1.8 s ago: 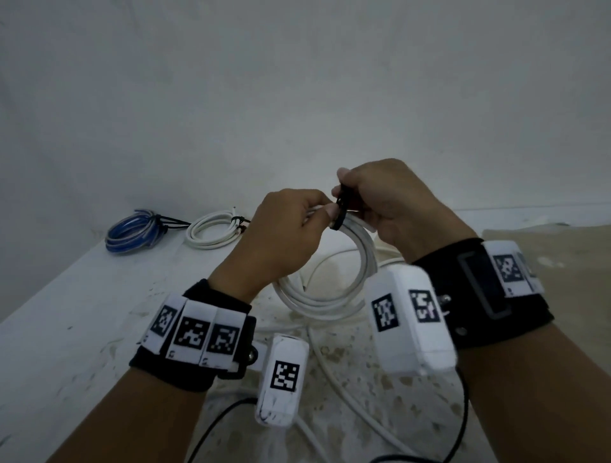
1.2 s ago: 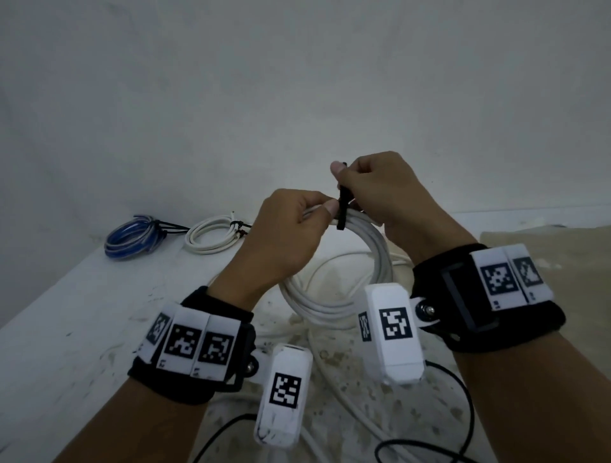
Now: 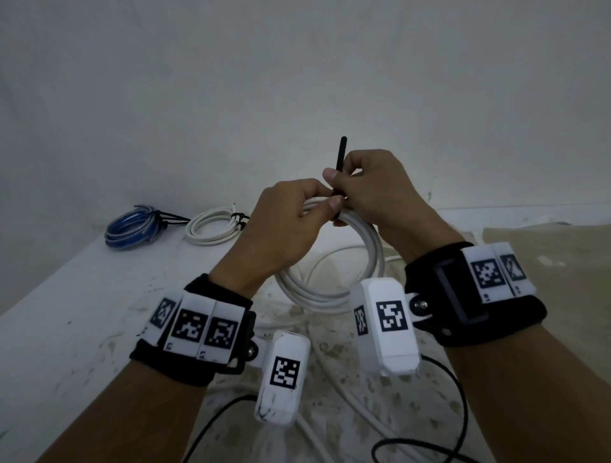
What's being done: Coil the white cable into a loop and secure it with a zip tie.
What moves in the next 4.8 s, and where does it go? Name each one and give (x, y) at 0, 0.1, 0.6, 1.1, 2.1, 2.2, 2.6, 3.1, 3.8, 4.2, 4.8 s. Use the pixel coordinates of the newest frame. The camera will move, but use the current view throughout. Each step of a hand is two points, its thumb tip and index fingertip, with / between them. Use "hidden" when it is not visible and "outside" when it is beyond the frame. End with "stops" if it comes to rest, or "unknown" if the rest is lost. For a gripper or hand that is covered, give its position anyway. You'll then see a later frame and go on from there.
white cable coil: (329, 257) (326, 261) (330, 277) (317, 247) (195, 205) (193, 201) (200, 223) (209, 225) stops
black zip tie: (340, 183) (337, 190) (337, 207) (320, 188) (236, 184) (234, 182) (232, 207) (243, 215) stops
long white cable: (339, 382) (339, 382) (339, 382) (339, 382) (339, 382) (339, 382) (339, 382) (339, 382) (429, 364) (551, 323) outside
left hand: (338, 194)/(341, 207) (338, 200)/(338, 214) (340, 219)/(338, 228) (309, 162)/(302, 167) (151, 187)/(169, 197) (159, 199)/(167, 201) (141, 226)/(147, 232) (230, 237)/(234, 243) (309, 230)/(311, 233) (262, 113)/(264, 119) (290, 227)/(288, 239)
right hand: (325, 168)/(342, 187) (324, 174)/(340, 192) (326, 192)/(343, 208) (304, 148)/(303, 194) (224, 189)/(214, 199) (224, 186)/(216, 195) (227, 209)/(223, 217) (342, 228)/(365, 240) (451, 279)/(460, 288) (482, 252)/(498, 290) outside

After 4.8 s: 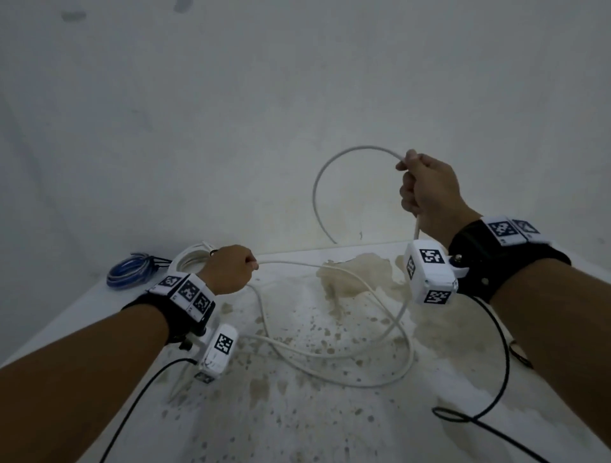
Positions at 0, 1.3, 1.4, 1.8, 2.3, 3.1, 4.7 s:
long white cable: (372, 296) (312, 209) (313, 203) (303, 167) (229, 214) (288, 263) (295, 322)
left hand: (255, 259)/(254, 267) (165, 124)/(181, 134) (181, 145)/(189, 142) (302, 178)/(302, 198) (186, 87)/(205, 105) (276, 150)/(292, 199) (198, 221)/(199, 225)
right hand: (410, 151)/(401, 170) (351, 261)/(363, 272) (350, 233)/(356, 253) (338, 115)/(318, 136) (254, 269)/(261, 285) (270, 222)/(279, 215) (380, 257)/(377, 280)

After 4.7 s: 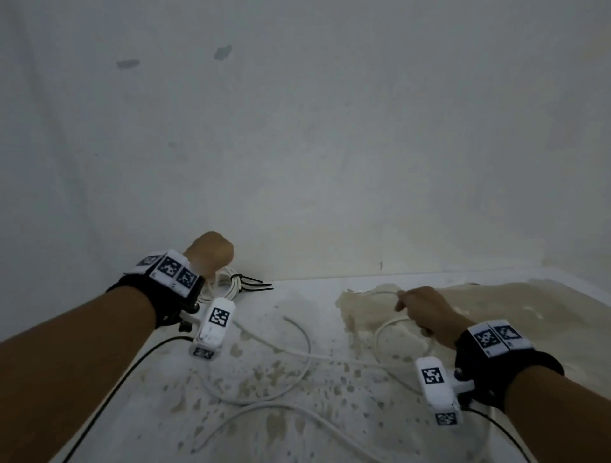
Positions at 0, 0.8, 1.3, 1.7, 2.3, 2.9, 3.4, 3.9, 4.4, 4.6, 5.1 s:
long white cable: (315, 356) (281, 310) (328, 297) (299, 317) (295, 300) (285, 292) (282, 292) (286, 291) (307, 235) (334, 242) (311, 251)
left hand: (223, 248)/(224, 251) (213, 174)/(219, 179) (320, 285)/(310, 331) (246, 257)/(251, 262) (282, 252)/(292, 270) (288, 231)/(288, 257) (290, 230)/(279, 264) (291, 229)/(283, 260) (292, 263)/(304, 260) (302, 267)/(303, 255) (277, 243)/(290, 242)
right hand: (402, 291)/(400, 315) (347, 255)/(360, 290) (401, 218)/(376, 224) (357, 255)/(337, 270) (326, 249)/(309, 265) (308, 246)/(297, 254) (287, 246)/(295, 247) (293, 243)/(291, 264) (345, 214)/(330, 227) (382, 215)/(364, 228) (344, 233)/(337, 247)

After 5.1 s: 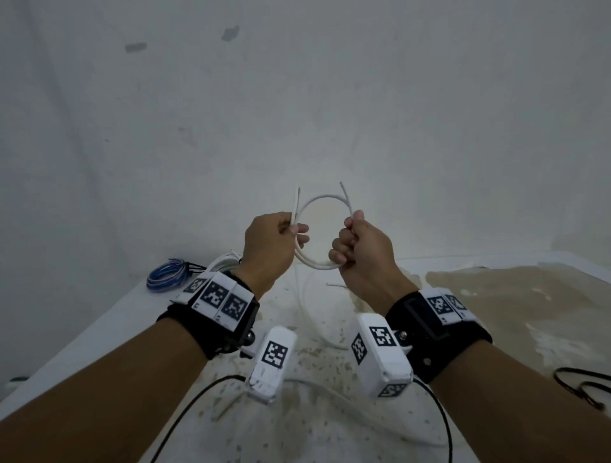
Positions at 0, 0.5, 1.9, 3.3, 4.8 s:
long white cable: (323, 232) (303, 244) (292, 230) (345, 214) (309, 233)
left hand: (289, 224)/(302, 223) (284, 209)/(298, 222) (290, 169)/(289, 192) (293, 217)/(306, 222) (315, 176)/(328, 197)
right hand: (356, 214)/(349, 227) (332, 222)/(331, 239) (318, 193)/(315, 212) (386, 188)/(377, 203) (343, 205)/(339, 227)

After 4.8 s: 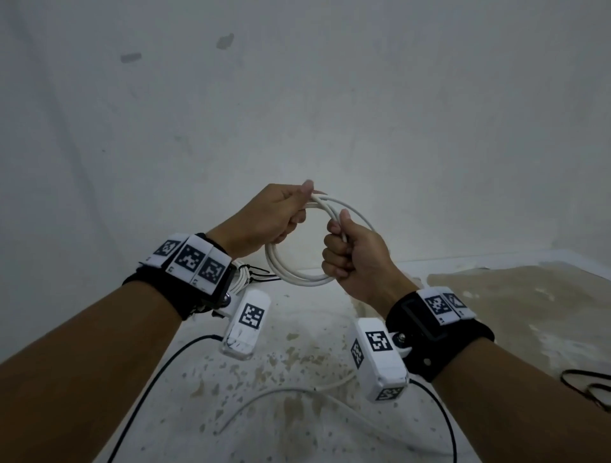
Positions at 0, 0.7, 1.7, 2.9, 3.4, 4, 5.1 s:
long white cable: (307, 241) (297, 233) (296, 244) (318, 236) (306, 240) (307, 249) (317, 281)
left hand: (313, 183)/(326, 203) (303, 177)/(295, 208) (300, 186)/(293, 214) (276, 191)/(297, 210) (286, 194)/(298, 205) (299, 198)/(310, 208) (311, 231)/(310, 245)
right hand: (341, 211)/(338, 233) (325, 185)/(322, 205) (315, 195)/(313, 227) (360, 206)/(350, 230) (340, 200)/(335, 229) (318, 204)/(321, 239) (320, 228)/(319, 254)

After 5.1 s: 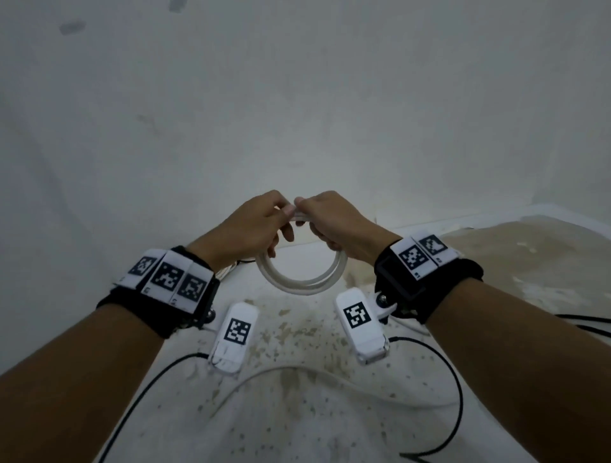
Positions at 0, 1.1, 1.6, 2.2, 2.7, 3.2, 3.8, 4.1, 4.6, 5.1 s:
long white cable: (302, 253) (459, 322) (471, 332) (386, 297) (293, 251) (304, 252) (296, 252) (295, 251) (298, 252) (300, 251)
black zip tie: hidden hidden hidden (425, 261) (303, 234) (308, 234) (289, 229) (289, 232) (294, 232) (299, 230)
left hand: (291, 202)/(291, 216) (459, 262)/(452, 274) (468, 269)/(463, 282) (378, 245)/(373, 258) (288, 215)/(283, 223) (303, 217)/(299, 223) (292, 212)/(288, 222) (292, 212)/(288, 222) (291, 213)/(289, 223) (291, 210)/(299, 219)
right hand: (300, 198)/(301, 225) (483, 259)/(482, 284) (559, 312)/(573, 329) (408, 226)/(400, 227) (294, 212)/(287, 203) (301, 210)/(295, 203) (289, 206)/(289, 205) (292, 207)/(291, 206) (293, 218)/(294, 217) (291, 207)/(294, 207)

